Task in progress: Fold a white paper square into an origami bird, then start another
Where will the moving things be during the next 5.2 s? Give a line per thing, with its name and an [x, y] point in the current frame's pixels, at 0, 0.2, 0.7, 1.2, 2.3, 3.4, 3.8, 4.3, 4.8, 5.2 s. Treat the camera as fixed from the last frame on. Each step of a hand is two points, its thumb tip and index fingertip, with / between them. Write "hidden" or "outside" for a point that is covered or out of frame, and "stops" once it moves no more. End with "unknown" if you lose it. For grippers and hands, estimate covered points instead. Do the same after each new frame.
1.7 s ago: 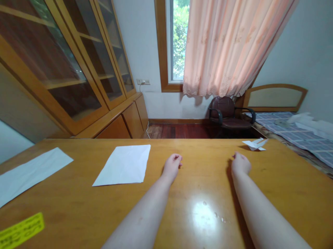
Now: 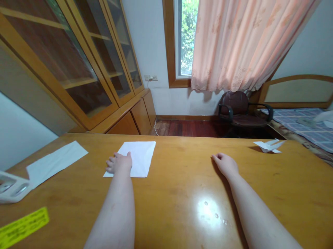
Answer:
white paper square: [133, 158] [133, 158] [135, 156] [146, 144] [193, 163] stops
left hand: [129, 152]/[115, 154] [126, 154]/[116, 156] [123, 154]/[117, 154] [134, 139]/[131, 139] [187, 165]/[185, 153] [190, 167]/[187, 155] [181, 160]/[176, 150] [184, 161]/[179, 149] [190, 167]/[189, 155] [190, 167]/[189, 155]
right hand: [213, 155]/[216, 162] [213, 155]/[216, 162] [213, 155]/[216, 162] [213, 155]/[216, 162] [209, 158]/[212, 163] [196, 165]/[200, 153] [196, 163]/[202, 152] [197, 164]/[201, 153] [197, 164]/[200, 153] [196, 162]/[196, 151]

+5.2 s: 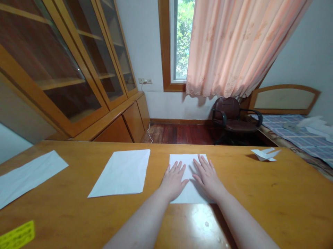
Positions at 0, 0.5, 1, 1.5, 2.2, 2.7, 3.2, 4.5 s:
white paper square: [189, 177] [189, 177] [190, 176] [191, 176] [190, 175] [190, 175] [192, 175] [195, 171]
left hand: [188, 180]/[186, 166] [188, 180]/[186, 165] [178, 171]/[175, 160] [179, 167]/[175, 157] [176, 167]/[171, 163] [177, 167]/[173, 162] [178, 167]/[175, 162] [178, 159]/[174, 151]
right hand: [194, 175]/[194, 161] [192, 178]/[192, 165] [197, 173]/[198, 161] [199, 172]/[201, 161] [199, 171]/[201, 160] [202, 167]/[207, 159] [207, 162]/[209, 155] [202, 169]/[202, 163]

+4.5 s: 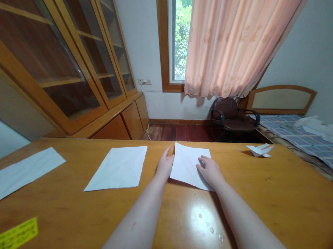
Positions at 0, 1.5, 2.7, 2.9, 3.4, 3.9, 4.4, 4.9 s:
white paper square: [191, 166] [186, 154] [186, 150] [186, 151] [186, 154] stops
left hand: [174, 155]/[171, 148] [167, 154]/[168, 153] [171, 158]/[171, 156] [171, 158]/[170, 155] [169, 158]/[167, 154] [169, 159]/[166, 153] [183, 169]/[181, 155] [187, 173]/[186, 160]

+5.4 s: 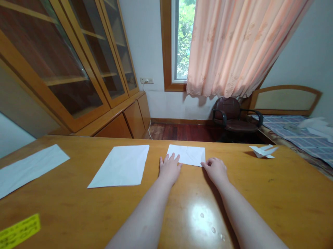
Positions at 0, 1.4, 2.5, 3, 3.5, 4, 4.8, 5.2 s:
white paper square: [186, 155] [192, 163] [189, 167] [187, 169] [185, 169] [186, 169] [186, 169] [186, 164]
left hand: [181, 164]/[180, 156] [190, 173]/[190, 163] [185, 166]/[187, 161] [190, 173]/[190, 161] [180, 163]/[174, 153] unknown
right hand: [203, 162]/[207, 168] [195, 168]/[194, 158] [197, 167]/[198, 164] [193, 172]/[191, 160] [193, 171]/[192, 160] [197, 165]/[199, 158] [197, 167]/[200, 155] [200, 164]/[201, 167]

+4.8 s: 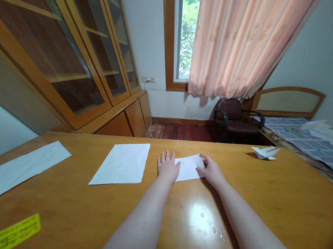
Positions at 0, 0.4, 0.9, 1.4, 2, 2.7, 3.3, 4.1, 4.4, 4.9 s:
white paper square: [186, 168] [187, 163] [189, 158] [190, 154] [188, 151] [189, 150] [191, 153] stops
right hand: [198, 167]/[201, 154] [201, 164]/[202, 167] [205, 160]/[204, 162] [205, 157]/[210, 153] [203, 160]/[208, 150] [199, 164]/[196, 162] [204, 157]/[203, 162] [208, 156]/[206, 161] stops

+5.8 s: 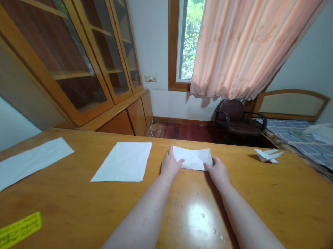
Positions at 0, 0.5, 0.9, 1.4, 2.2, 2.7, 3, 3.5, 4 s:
left hand: [182, 159]/[171, 145] [182, 163]/[177, 150] [182, 163]/[178, 152] [181, 160]/[177, 150] [191, 171]/[189, 158] [186, 166]/[183, 154] [181, 163]/[177, 153] [181, 162]/[175, 151] [180, 162]/[175, 148]
right hand: [206, 163]/[208, 159] [205, 163]/[211, 153] [199, 166]/[202, 158] unknown

